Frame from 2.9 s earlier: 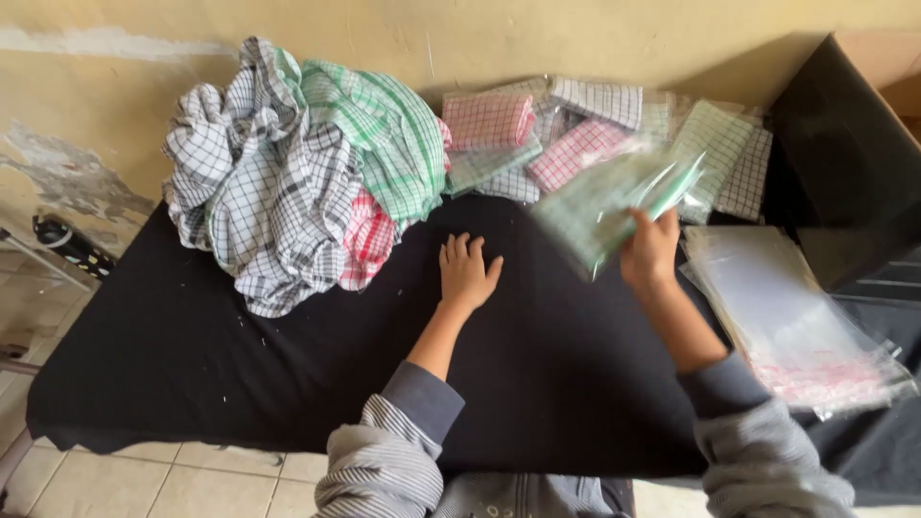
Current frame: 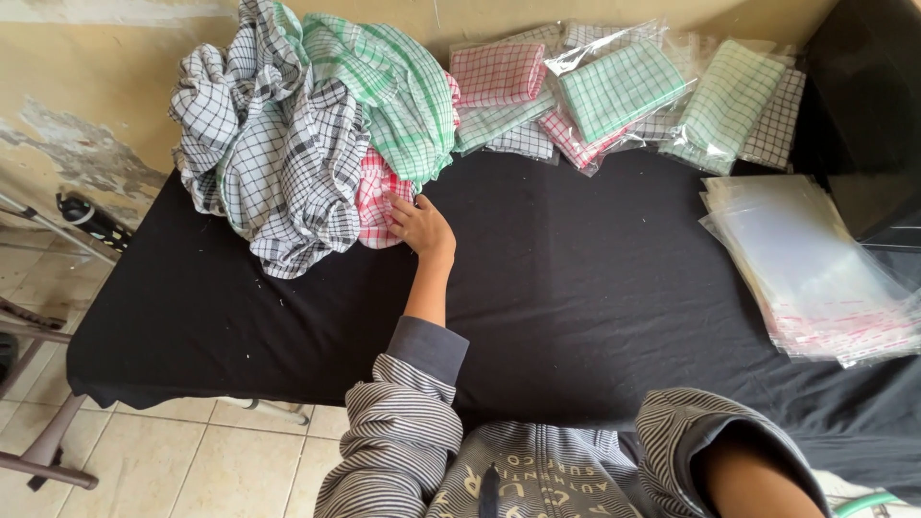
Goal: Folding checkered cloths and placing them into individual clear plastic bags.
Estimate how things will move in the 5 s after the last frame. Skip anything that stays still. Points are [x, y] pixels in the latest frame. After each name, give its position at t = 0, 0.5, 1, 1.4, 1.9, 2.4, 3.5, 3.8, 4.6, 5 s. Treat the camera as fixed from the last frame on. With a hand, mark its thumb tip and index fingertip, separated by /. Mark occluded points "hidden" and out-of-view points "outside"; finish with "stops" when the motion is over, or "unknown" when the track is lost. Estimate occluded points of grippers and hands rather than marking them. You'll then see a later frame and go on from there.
red checkered cloth: [380, 199] [378, 203] [399, 197] [441, 195] [472, 199] [495, 216] [558, 190] [559, 190] [555, 229] [553, 230]
left hand: [422, 208]/[420, 200] [418, 205]/[415, 196] [446, 202]/[450, 204] [510, 224]/[513, 223] [558, 252]/[549, 250] [463, 190]/[442, 165] [552, 228]/[555, 216] [552, 225]/[549, 219] [535, 313]/[514, 287] [525, 344]/[523, 326]

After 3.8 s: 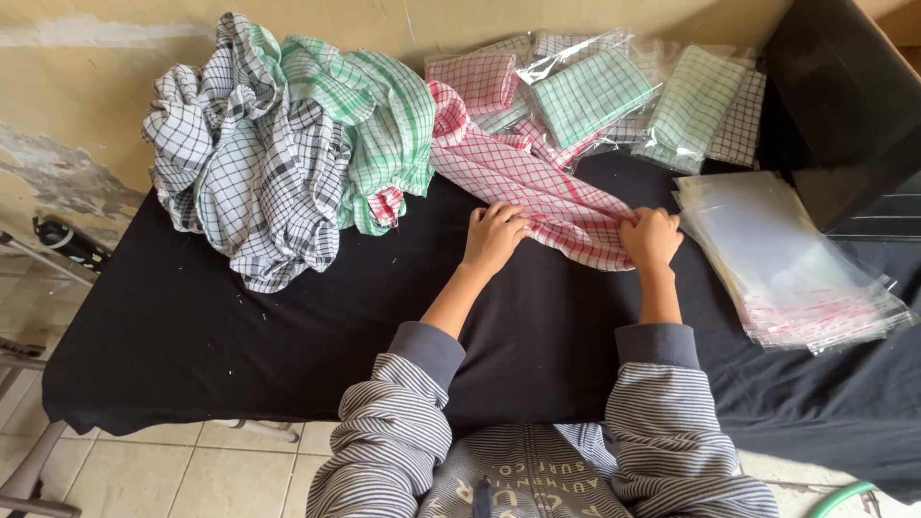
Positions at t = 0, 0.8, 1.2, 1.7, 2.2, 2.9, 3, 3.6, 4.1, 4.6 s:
red checkered cloth: [535, 196] [532, 235] [530, 235] [537, 234] [534, 265] [534, 261] [528, 262] [527, 252] [506, 276] [516, 257]
left hand: [530, 231]/[527, 225] [515, 320]/[493, 294] [506, 351]/[503, 333] [507, 308]/[503, 295] [488, 228]/[488, 219] [447, 215]/[415, 206] [434, 212]/[423, 211] [424, 218]/[414, 210] [411, 215]/[412, 209] [410, 214]/[412, 209]
right hand: [625, 222]/[633, 218] [642, 210]/[640, 197] [641, 221]/[637, 212] [632, 220]/[638, 219] [700, 218]/[710, 204] [594, 207]/[611, 193] [576, 220]/[582, 208] [627, 192]/[633, 211] [527, 248]/[520, 253] [574, 198]/[573, 189]

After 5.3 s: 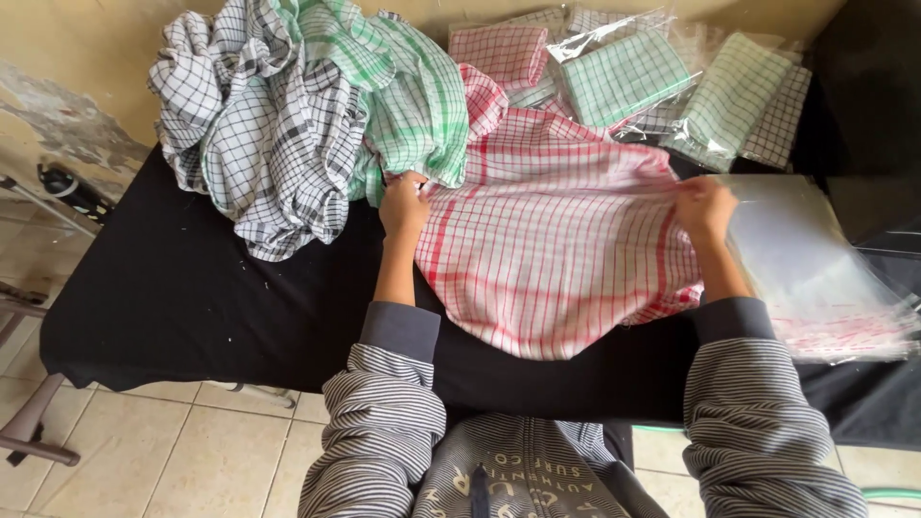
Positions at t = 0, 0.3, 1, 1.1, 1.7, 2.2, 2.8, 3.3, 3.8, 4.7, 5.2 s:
red checkered cloth: [551, 235] [557, 231] [563, 274] [566, 274] [575, 282] [579, 249] [568, 229] [569, 222] [580, 219] [574, 250] [566, 230]
left hand: [428, 193]/[425, 181] [427, 203]/[427, 196] [502, 183]/[496, 177] [510, 197]/[493, 195] [538, 212]/[531, 189] [483, 116]/[478, 121] [519, 187]/[522, 182] [471, 310]/[471, 289] [470, 294]/[459, 279] [418, 307]/[416, 282] [428, 211]/[415, 213]
right hand: [681, 193]/[676, 185] [672, 201]/[679, 197] [688, 221]/[681, 191] [703, 220]/[699, 195] [748, 214]/[740, 193] [734, 173]/[745, 163] [657, 221]/[660, 204] [635, 341]/[635, 333] [707, 357]/[687, 341] [759, 354]/[758, 350] [705, 253]/[719, 243]

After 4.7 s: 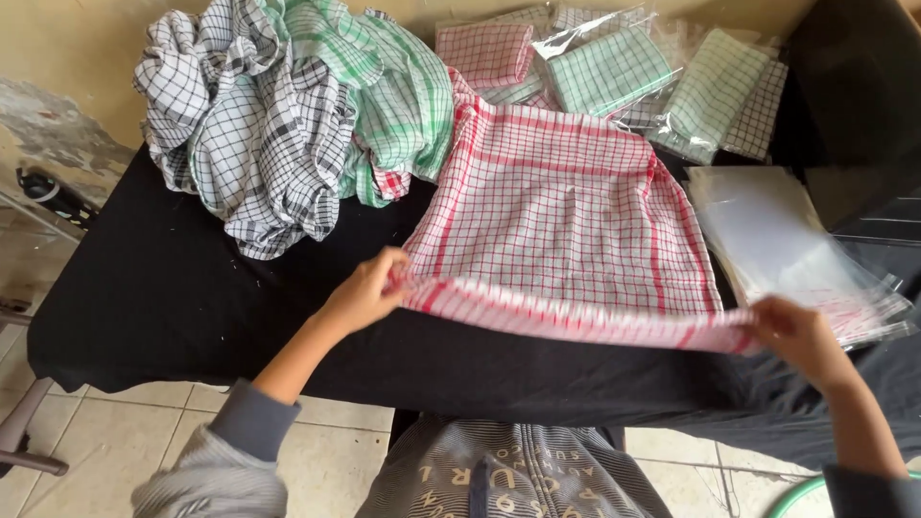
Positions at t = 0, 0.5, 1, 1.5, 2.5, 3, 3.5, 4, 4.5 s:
red checkered cloth: [561, 230] [553, 213] [548, 211] [551, 211] stops
left hand: [409, 292]/[406, 267] [417, 198]/[404, 200] [449, 201]/[436, 209] [429, 204]/[427, 196] [406, 215]/[415, 206] [404, 209]/[402, 207] [411, 214]/[397, 199] [395, 228]/[384, 216] [463, 284]/[465, 239]
right hand: [743, 328]/[742, 325] [689, 234]/[702, 224] [680, 244]/[703, 224] [692, 243]/[716, 231] [689, 249]/[690, 253] [712, 239]/[716, 244] [708, 236]/[723, 246] [702, 237]/[729, 242] [594, 262]/[595, 236]

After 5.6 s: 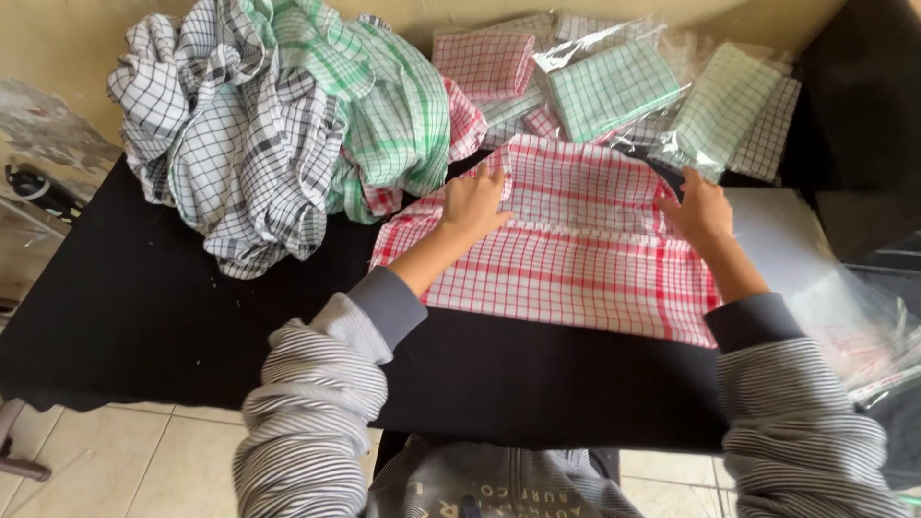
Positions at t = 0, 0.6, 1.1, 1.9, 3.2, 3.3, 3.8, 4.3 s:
red checkered cloth: [564, 245] [563, 241] [567, 239] [560, 273] stops
left hand: [512, 220]/[496, 186] [455, 147]/[465, 146] [454, 147]/[448, 126] [389, 274]/[410, 271] [396, 196]/[388, 208] [405, 202]/[395, 211] [408, 215]/[402, 191] [425, 231]/[389, 233]
right hand: [658, 201]/[681, 170] [719, 194]/[715, 177] [735, 171]/[748, 149] [731, 330]/[722, 328] [717, 236]/[727, 248] [716, 234]/[727, 250] [705, 238]/[718, 247] [694, 247]/[684, 232]

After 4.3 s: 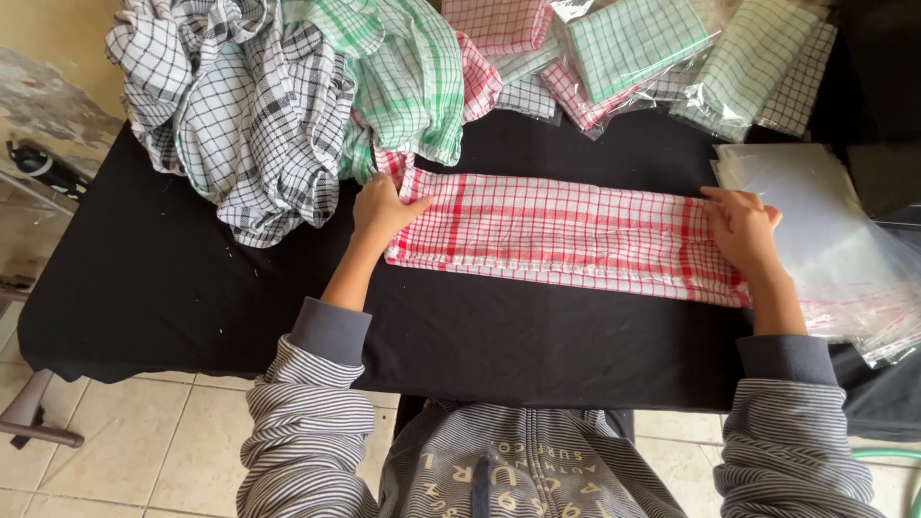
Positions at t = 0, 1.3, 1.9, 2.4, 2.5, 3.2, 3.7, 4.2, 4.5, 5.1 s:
left hand: [433, 196]/[396, 199] [407, 199]/[422, 189] [406, 199]/[422, 188] [405, 199]/[424, 187] [406, 199]/[423, 187] [404, 223]/[411, 171] [406, 231]/[405, 166] [405, 225]/[402, 165] [401, 221]/[403, 166] [737, 378]/[724, 332]
right hand: [712, 206]/[701, 190] [745, 187]/[741, 181] [748, 189]/[778, 190] [748, 196]/[780, 188] [754, 186]/[774, 196] [702, 214]/[684, 187] [545, 227]/[548, 195] [655, 212]/[682, 188] [656, 209]/[684, 190] [634, 154]/[648, 146]

